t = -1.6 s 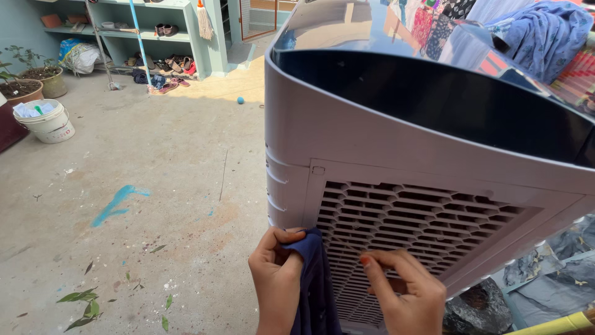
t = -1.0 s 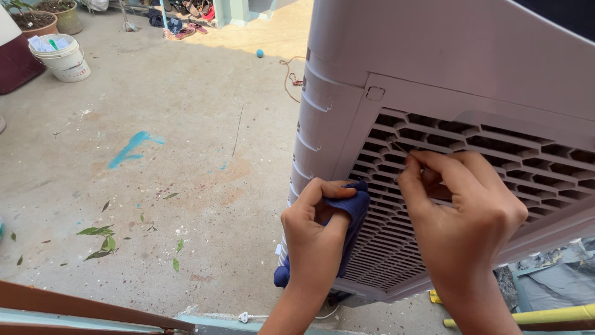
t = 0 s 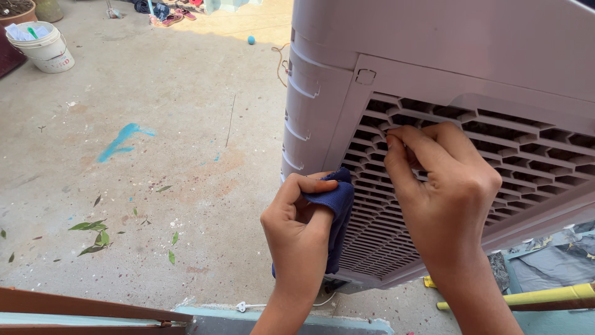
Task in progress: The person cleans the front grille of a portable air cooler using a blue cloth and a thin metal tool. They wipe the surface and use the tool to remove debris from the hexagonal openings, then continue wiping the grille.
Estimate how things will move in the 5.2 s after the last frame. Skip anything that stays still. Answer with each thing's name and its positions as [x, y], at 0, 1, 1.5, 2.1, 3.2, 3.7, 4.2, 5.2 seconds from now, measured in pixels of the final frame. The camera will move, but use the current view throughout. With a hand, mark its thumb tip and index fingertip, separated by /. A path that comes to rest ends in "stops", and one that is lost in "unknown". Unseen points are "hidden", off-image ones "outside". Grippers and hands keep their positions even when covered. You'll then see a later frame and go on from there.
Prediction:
dark blue cloth: [338, 214] [317, 262] [255, 282] [254, 259] [360, 296] [391, 242] [388, 213] [382, 211]
thin stick-like tool: [385, 133] [440, 239] [412, 272] [391, 282] [481, 267] [445, 228] [437, 198] [440, 200]
left hand: [330, 197]/[335, 190] [316, 219]/[329, 193] [249, 244]/[247, 256] [245, 256]/[255, 259] [340, 262]/[358, 242] [387, 211]/[404, 194] [387, 199]/[398, 190] [385, 205]/[393, 193]
right hand: [395, 134]/[397, 125] [459, 241]/[454, 232] [443, 285]/[439, 277] [421, 291]/[422, 285] [506, 292]/[502, 278] [453, 255]/[453, 230] [449, 208]/[454, 198] [465, 206]/[466, 206]

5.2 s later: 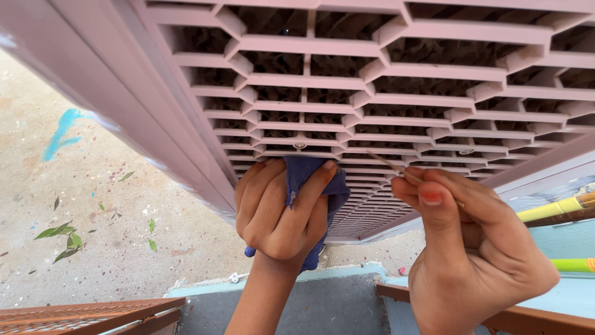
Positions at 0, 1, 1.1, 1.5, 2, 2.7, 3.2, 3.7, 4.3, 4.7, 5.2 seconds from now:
dark blue cloth: [318, 191] [318, 194] [318, 194] [317, 197] [317, 200] [314, 199] [308, 188] [287, 189] [298, 179] [304, 181] [303, 184]
thin stick-like tool: [390, 165] [381, 155] [392, 157] [374, 151] [377, 156] [363, 152] [365, 152] [379, 141] [377, 148] [382, 151] [372, 151]
left hand: [323, 180]/[328, 162] [318, 182]/[328, 163] [317, 182]/[328, 163] [314, 183]/[325, 164] [313, 182]/[326, 164] [310, 179]/[322, 164] [312, 177]/[322, 165] [301, 185]/[297, 157] [300, 175]/[308, 154] [301, 177]/[316, 157] [302, 178]/[314, 160]
right hand: [427, 170]/[431, 168] [427, 140]/[405, 174] [439, 144]/[418, 176] [397, 148]/[409, 144] [406, 147]/[410, 140] [392, 156]/[394, 146] [384, 154]/[384, 154] [411, 136]/[403, 145] [406, 142]/[401, 146] [411, 147]/[411, 150] [394, 148]/[388, 151]

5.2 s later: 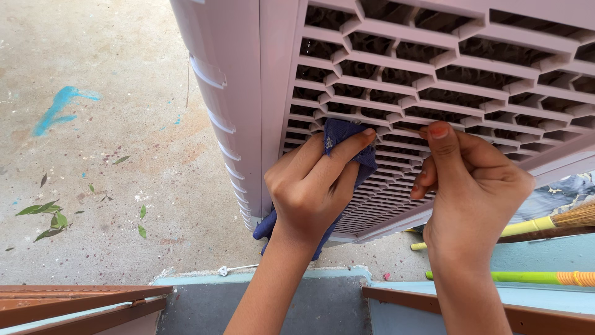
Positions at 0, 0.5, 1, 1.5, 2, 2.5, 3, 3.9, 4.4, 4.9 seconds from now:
dark blue cloth: [348, 154] [344, 158] [350, 159] [363, 160] [398, 146] [370, 199] [322, 213] [312, 180] [309, 208] [306, 176]
thin stick-like tool: [411, 130] [409, 127] [418, 135] [492, 141] [555, 192] [515, 230] [491, 255] [404, 138] [443, 69] outside
left hand: [344, 149]/[364, 130] [341, 145]/[363, 127] [343, 145]/[367, 127] [363, 143]/[385, 120] [382, 112]/[398, 82] [368, 191]/[383, 171] [328, 222]/[342, 199] [318, 158]/[341, 138] [336, 121]/[337, 117] [317, 22]/outside
right hand: [436, 127]/[425, 132] [438, 127]/[421, 134] [434, 159]/[436, 149] [507, 170]/[522, 153] [577, 215]/[590, 208] [539, 251]/[548, 240] [512, 275]/[514, 264] [438, 141]/[442, 140] [465, 88]/[460, 95] outside

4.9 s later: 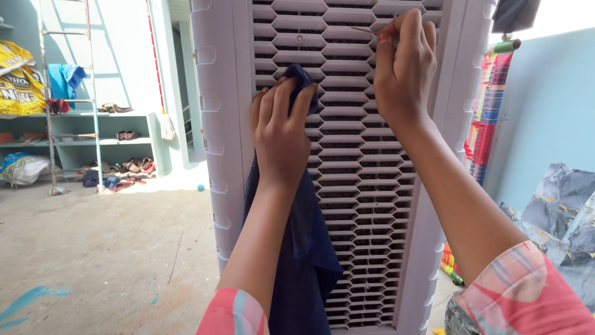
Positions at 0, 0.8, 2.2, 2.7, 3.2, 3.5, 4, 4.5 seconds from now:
dark blue cloth: [299, 233] [307, 191] [338, 205] [339, 208] [341, 203] stops
thin stick-like tool: [366, 31] [393, 108] [410, 176] [400, 194] [382, 158] [365, 146] [363, 150] [355, 156]
left hand: [292, 111]/[309, 88] [313, 193]/[317, 188] [332, 200]/[335, 181] [335, 206]/[338, 189] [338, 194]/[341, 181] stops
right hand: [390, 37]/[389, 44] [397, 107]/[401, 115] [419, 196]/[416, 190] [405, 216]/[402, 186] [397, 157]/[402, 149] [380, 147]/[383, 138] [378, 146]/[380, 139] [368, 160]/[367, 153]

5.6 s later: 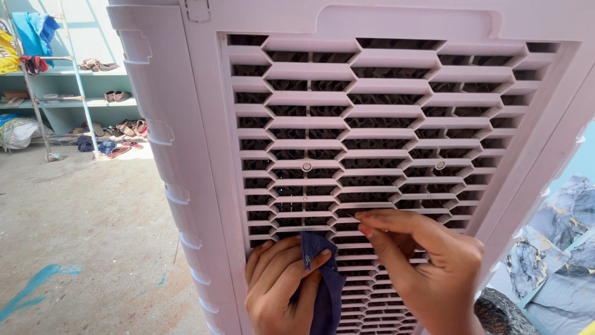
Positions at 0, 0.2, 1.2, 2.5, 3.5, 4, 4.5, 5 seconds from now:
dark blue cloth: [325, 283] [326, 284] [326, 284] [325, 284] [322, 292] [317, 315] [321, 301] [322, 297]
thin stick-like tool: [352, 216] [354, 219] [357, 217] [357, 214] [352, 214] [358, 212] [373, 212] [368, 215]
right hand: [379, 224]/[375, 218] [372, 221]/[369, 216] [382, 222]/[376, 219] [384, 216]/[377, 215] [369, 216]/[364, 207] [373, 205]/[380, 209] [402, 218]/[401, 215] [394, 213]/[395, 205]

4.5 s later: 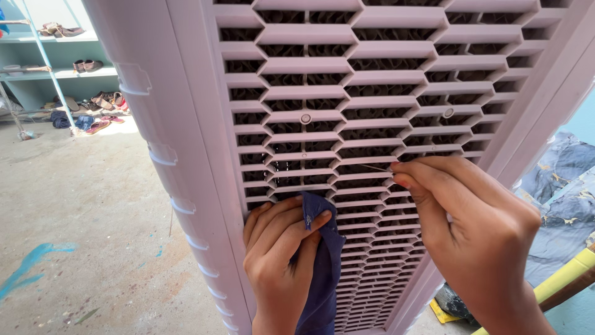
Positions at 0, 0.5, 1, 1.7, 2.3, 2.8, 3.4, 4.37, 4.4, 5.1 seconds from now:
dark blue cloth: [324, 262] [325, 258] [325, 256] [325, 253] [327, 246] [318, 235] stops
thin stick-like tool: [378, 168] [374, 171] [372, 174] [403, 167] [403, 169] [404, 176] [399, 176] [405, 186] [405, 185] [394, 177]
left hand: [315, 223]/[324, 213] [317, 223]/[322, 217] [317, 224]/[323, 219] [316, 225]/[324, 217] [317, 227]/[323, 214] [314, 235]/[317, 231] [314, 234]/[315, 232] [316, 222]/[309, 232] stops
right hand: [410, 173]/[409, 169] [403, 167]/[404, 158] [405, 179]/[402, 174] [434, 167]/[435, 161] [431, 173]/[432, 164] [439, 192]/[439, 179] [438, 192]/[431, 168] [445, 207]/[443, 191] [443, 207]/[443, 190] [427, 188]/[421, 173]

